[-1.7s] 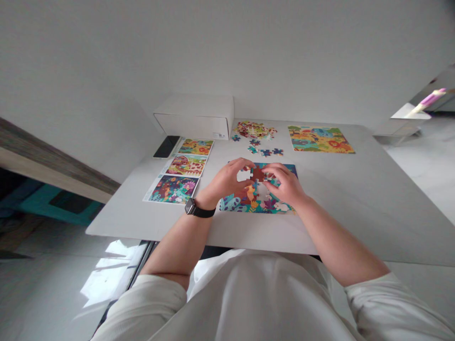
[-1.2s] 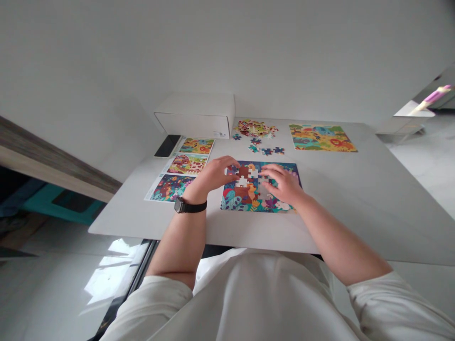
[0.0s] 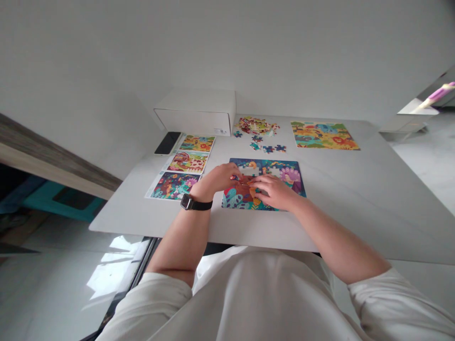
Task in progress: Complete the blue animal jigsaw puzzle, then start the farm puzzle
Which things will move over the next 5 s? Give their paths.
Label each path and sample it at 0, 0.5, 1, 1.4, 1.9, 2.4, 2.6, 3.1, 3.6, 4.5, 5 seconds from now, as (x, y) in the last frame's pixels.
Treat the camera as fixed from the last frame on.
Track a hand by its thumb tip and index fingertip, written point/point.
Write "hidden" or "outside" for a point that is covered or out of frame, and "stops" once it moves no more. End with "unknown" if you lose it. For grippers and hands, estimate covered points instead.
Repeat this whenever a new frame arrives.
dark teal jigsaw piece: (238, 134) (238, 134) (238, 134) (238, 134) (238, 134) (240, 137) (243, 138) (267, 161) (268, 168) (267, 166) (282, 159)
left hand: (237, 181)/(241, 180) (237, 180)/(241, 180) (235, 181)/(237, 171) (235, 170)/(235, 166) (235, 141)/(234, 134) (240, 139)/(237, 132) (242, 143)/(240, 130) (264, 169)/(264, 150) (262, 163)/(260, 168) (264, 169)/(255, 176) (258, 157)/(253, 170)
right hand: (254, 194)/(247, 189) (247, 199)/(240, 187) (247, 200)/(240, 187) (255, 189)/(249, 184) (263, 179)/(260, 180) (263, 178)/(259, 179) (264, 177)/(260, 177) (269, 166)/(269, 171) (273, 164)/(274, 171) (271, 173)/(272, 162) (286, 162)/(290, 150)

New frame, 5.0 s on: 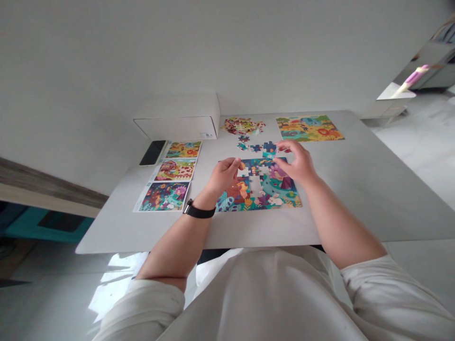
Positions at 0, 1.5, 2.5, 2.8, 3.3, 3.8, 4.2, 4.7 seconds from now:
dark teal jigsaw piece: (268, 157) (266, 174) (265, 176) (265, 176) (265, 177) hidden hidden hidden
left hand: (244, 158)/(241, 171) (262, 193)/(264, 182) (262, 193)/(264, 183) (262, 193)/(264, 183) (263, 194)/(264, 183) (239, 168)/(244, 167) (230, 145)/(233, 150) (243, 148)/(238, 141)
right hand: (272, 159)/(275, 148) (268, 173)/(264, 171) (267, 173)/(262, 173) (265, 173)/(260, 175) (265, 172)/(261, 175) (265, 174)/(263, 177) (265, 168)/(267, 173) (269, 167)/(269, 170)

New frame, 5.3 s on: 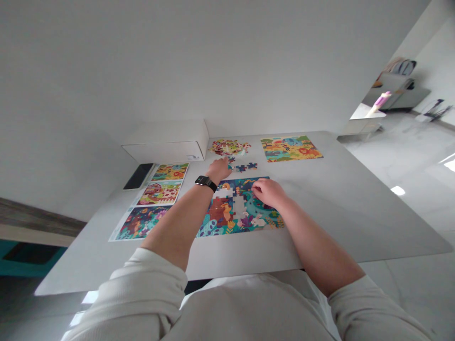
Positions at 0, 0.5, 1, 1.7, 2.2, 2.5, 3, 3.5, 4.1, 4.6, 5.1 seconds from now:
turquoise and white jigsaw piece: (230, 168) (231, 168) (231, 168) (234, 190) (235, 189) (235, 189) (235, 191) (237, 200) (240, 210) stops
left hand: (229, 170)/(227, 163) (229, 170)/(228, 161) (227, 167)/(231, 164) (229, 186)/(231, 186) (231, 187)/(228, 188) (233, 190)/(228, 191) (231, 188)/(230, 188) (234, 197)/(235, 198) (237, 207)/(236, 208) (235, 208)/(235, 208) (233, 214)/(233, 208)
right hand: (252, 189)/(252, 193) (252, 190)/(253, 193) (253, 190)/(252, 193) (240, 190)/(239, 187) (241, 188)/(244, 186) (239, 191)/(243, 189) (241, 189)/(242, 190) (239, 197)/(240, 195) (244, 208)/(244, 206) stops

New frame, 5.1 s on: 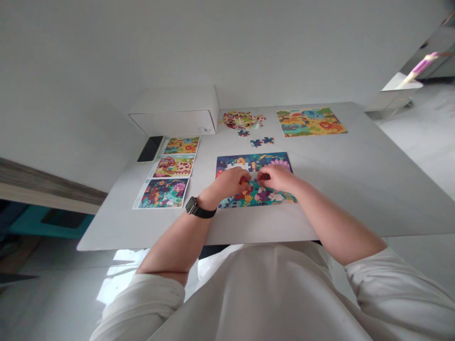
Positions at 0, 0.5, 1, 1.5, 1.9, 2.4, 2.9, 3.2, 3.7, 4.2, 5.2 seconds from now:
dark blue patterned jigsaw piece: (243, 133) (243, 133) (243, 133) (243, 133) (243, 133) (243, 133) (243, 133) (243, 131) (241, 133) (252, 157) (252, 165)
left hand: (248, 188)/(248, 182) (250, 189)/(250, 183) (250, 189)/(250, 183) (254, 190)/(250, 183) (253, 190)/(249, 182) (233, 157)/(237, 165) (237, 137)/(234, 131) (245, 136)/(235, 126) (241, 139)/(238, 122) (246, 167)/(249, 139) (249, 164)/(246, 165)
right hand: (260, 183)/(258, 182) (259, 184)/(258, 182) (259, 184)/(258, 183) (261, 175)/(261, 175) (258, 184)/(259, 183) (259, 166)/(267, 178) (262, 167)/(269, 176) (262, 168)/(268, 176) (262, 169)/(268, 176) (258, 160)/(258, 164) (255, 171)/(258, 172)

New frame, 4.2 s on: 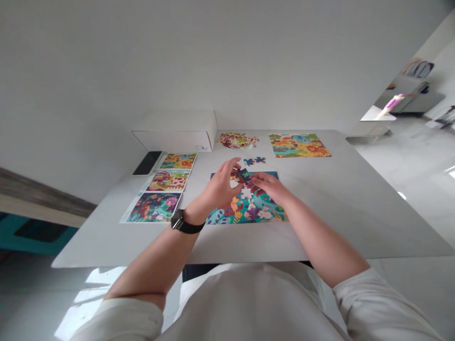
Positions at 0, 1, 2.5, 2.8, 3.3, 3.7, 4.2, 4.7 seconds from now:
dark blue patterned jigsaw piece: (243, 176) (243, 184) (220, 170) (221, 173) (224, 183) stops
left hand: (238, 185)/(241, 160) (240, 182)/(238, 183) (217, 169)/(212, 175) (215, 173)/(213, 178) (218, 182)/(215, 187) (218, 183)/(215, 189) (217, 184)/(217, 186) (218, 184)/(219, 185)
right hand: (249, 179)/(249, 182) (246, 189)/(250, 190) (250, 181)/(253, 185) (250, 181)/(253, 185) (249, 184)/(252, 187) (248, 185)/(251, 187) (246, 187)/(244, 187) (232, 190)/(227, 185)

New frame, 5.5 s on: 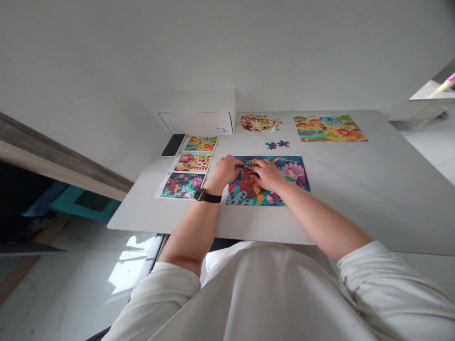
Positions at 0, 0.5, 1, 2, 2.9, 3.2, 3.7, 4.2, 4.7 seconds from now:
blue and teal jigsaw piece: (271, 145) (271, 145) (271, 145) (271, 146) (272, 144) (274, 142) (271, 160) (271, 161) (264, 165)
left hand: (239, 169)/(243, 165) (240, 170)/(242, 166) (244, 175)/(246, 166) (240, 157)/(241, 151) (242, 159)/(243, 151) (243, 159)/(245, 152) (254, 161)/(254, 165) (256, 162)/(255, 167) (259, 165)/(259, 163)
right hand: (250, 175)/(247, 170) (250, 175)/(246, 173) (251, 175)/(247, 176) (272, 149)/(268, 143) (272, 150)/(269, 142) (271, 147)/(271, 144) (272, 162)/(276, 159) (272, 161)/(275, 158) (268, 171)/(265, 163)

